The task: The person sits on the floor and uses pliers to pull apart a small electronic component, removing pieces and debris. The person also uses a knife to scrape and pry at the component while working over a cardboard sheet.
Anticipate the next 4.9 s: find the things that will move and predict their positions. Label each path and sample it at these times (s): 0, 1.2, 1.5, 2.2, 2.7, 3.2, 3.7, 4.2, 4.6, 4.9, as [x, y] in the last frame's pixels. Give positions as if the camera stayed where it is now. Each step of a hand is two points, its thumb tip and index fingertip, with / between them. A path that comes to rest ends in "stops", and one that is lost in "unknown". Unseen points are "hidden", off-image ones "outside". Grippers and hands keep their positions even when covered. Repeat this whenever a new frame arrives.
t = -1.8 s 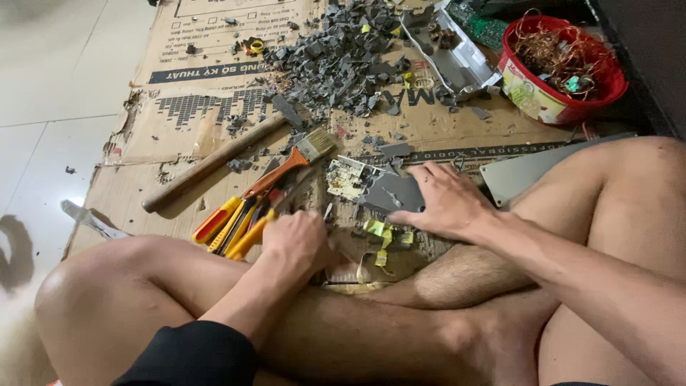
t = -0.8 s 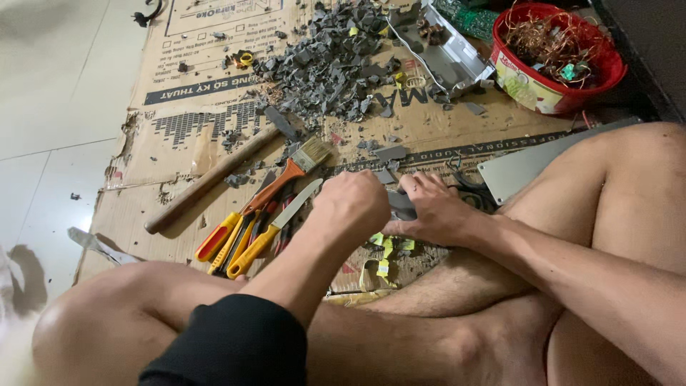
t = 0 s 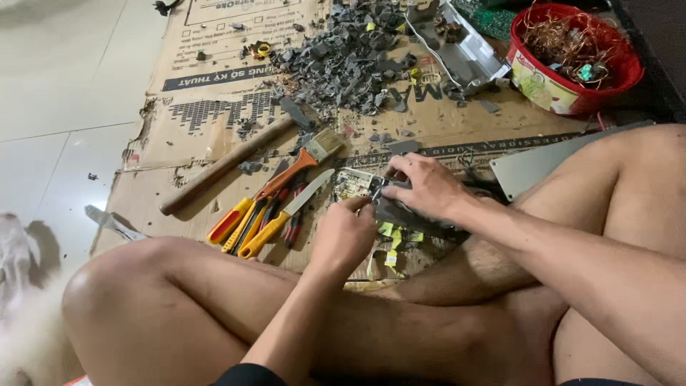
gray plastic electronic device with exposed circuit board: [386, 199] [403, 203] [402, 205] [408, 208] [400, 206] [413, 200] [395, 200] [402, 199] [393, 200] [389, 205]
thin screwdriver with yellow-brown handle: [370, 204] hidden hidden hidden hidden hidden [379, 215] [383, 208] [371, 215] hidden
left hand: [380, 210]/[382, 204] [383, 197]/[375, 207] [376, 201]/[375, 210] [391, 202]/[383, 208] [374, 230]/[380, 229] [382, 202]/[378, 211] [374, 216]/[377, 214] [390, 211]/[396, 214] [378, 222]/[387, 218] [367, 232]/[377, 234]
right hand: [382, 194]/[390, 177] [397, 192]/[399, 179] [393, 193]/[396, 182] [391, 197]/[390, 192] [393, 161]/[423, 154] [403, 216]/[410, 191] [394, 213]/[406, 189] [395, 210]/[400, 186] [392, 201]/[389, 184] [380, 194]/[386, 189]

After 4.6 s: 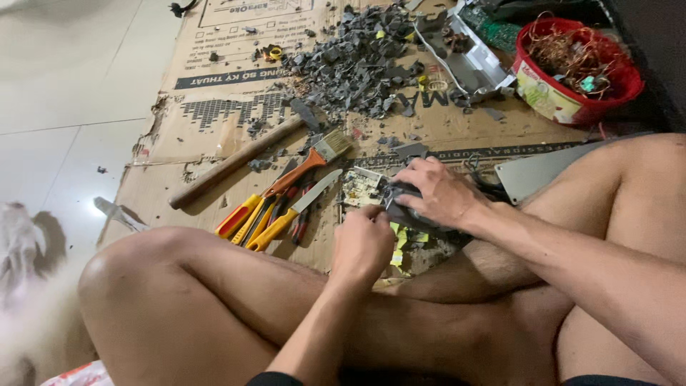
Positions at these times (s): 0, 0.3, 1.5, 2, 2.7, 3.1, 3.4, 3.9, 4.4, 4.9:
left hand: [387, 219]/[395, 217] [376, 228]/[385, 232] [381, 225]/[390, 229] [381, 208]/[378, 216] [396, 221]/[398, 213] [388, 228]/[389, 219] [382, 230]/[390, 237] [395, 222]/[391, 227] [388, 222]/[391, 216] [380, 226]/[385, 219]
right hand: [398, 201]/[396, 185] [387, 194]/[393, 191] [409, 160]/[425, 161] [396, 219]/[406, 188] [396, 197]/[395, 181] [397, 192]/[401, 184] [399, 179]/[404, 162] [399, 216]/[400, 184] [395, 210]/[399, 180] [393, 187]/[398, 191]

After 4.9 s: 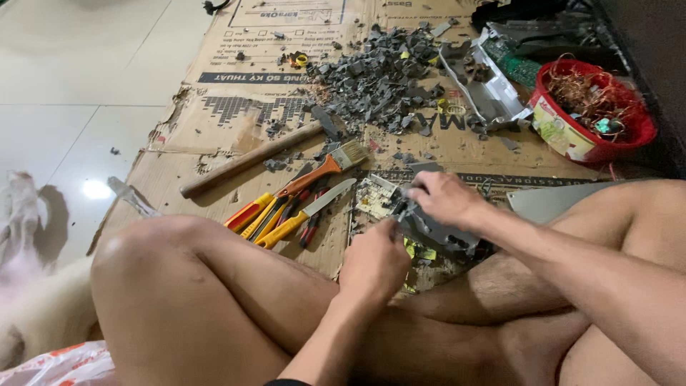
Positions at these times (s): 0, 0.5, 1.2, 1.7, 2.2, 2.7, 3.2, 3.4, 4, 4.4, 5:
gray plastic electronic device with exposed circuit board: [414, 217] [422, 211] [422, 208] [415, 208] [412, 212] [428, 216] [429, 210] [428, 208] [417, 208] [408, 211] [421, 209]
left hand: [398, 235]/[401, 230] [388, 235]/[391, 243] [402, 236]/[404, 236] [388, 228]/[393, 231] [398, 238]/[402, 229] [411, 249]/[413, 243] [402, 232]/[391, 234] [411, 233]/[396, 236] [409, 232]/[411, 230] [401, 233]/[406, 225] [407, 240]/[414, 239]
right hand: [409, 200]/[413, 204] [411, 239]/[426, 198] [414, 232]/[427, 199] [405, 219]/[424, 194] [405, 210]/[403, 201] [444, 173]/[453, 170] [413, 235]/[431, 207] [414, 226]/[432, 204] [414, 227]/[420, 199] [412, 218]/[410, 204] [419, 229]/[429, 191]

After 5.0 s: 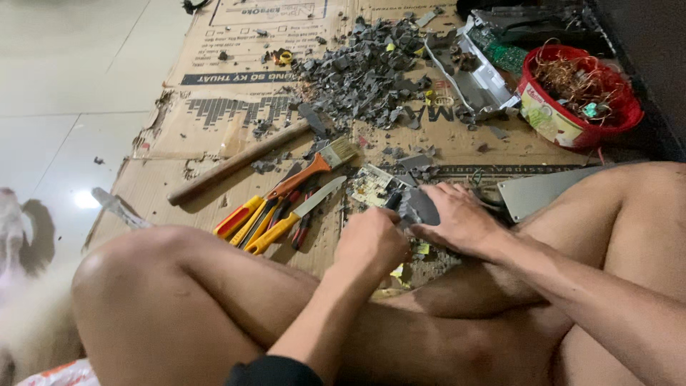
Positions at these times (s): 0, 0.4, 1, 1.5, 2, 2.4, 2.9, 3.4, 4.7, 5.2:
left hand: [401, 237]/[408, 235] [398, 220]/[401, 227] [404, 231]/[407, 228] [412, 232]/[410, 226] [411, 237]/[412, 233] [404, 224]/[405, 213] [404, 228]/[412, 226] [416, 212]/[410, 224] [403, 218]/[402, 222] [411, 231]/[410, 217]
right hand: [414, 224]/[422, 185] [403, 231]/[418, 192] [403, 229]/[419, 196] [413, 225]/[422, 189] [416, 223]/[422, 187] [414, 221]/[423, 184] [410, 215]/[423, 188] [412, 224]/[425, 204] [404, 230]/[422, 196] [411, 234]/[423, 197]

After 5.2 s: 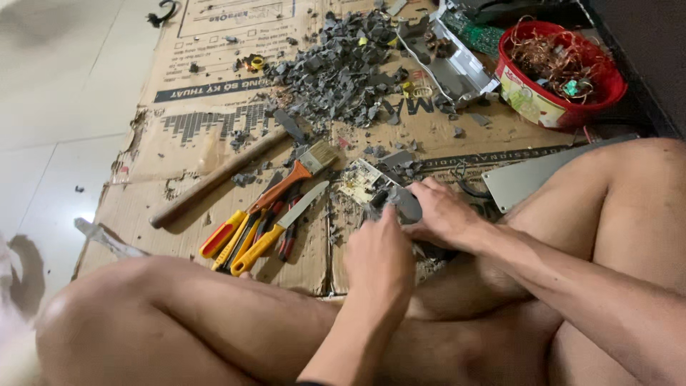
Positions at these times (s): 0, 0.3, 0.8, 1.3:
left hand: [393, 235]/[392, 220] [394, 235]/[399, 226] [381, 230]/[386, 219] [378, 229]/[383, 218]
right hand: [398, 234]/[408, 194] [397, 228]/[404, 188] [393, 212]/[392, 197] [397, 203]/[395, 194]

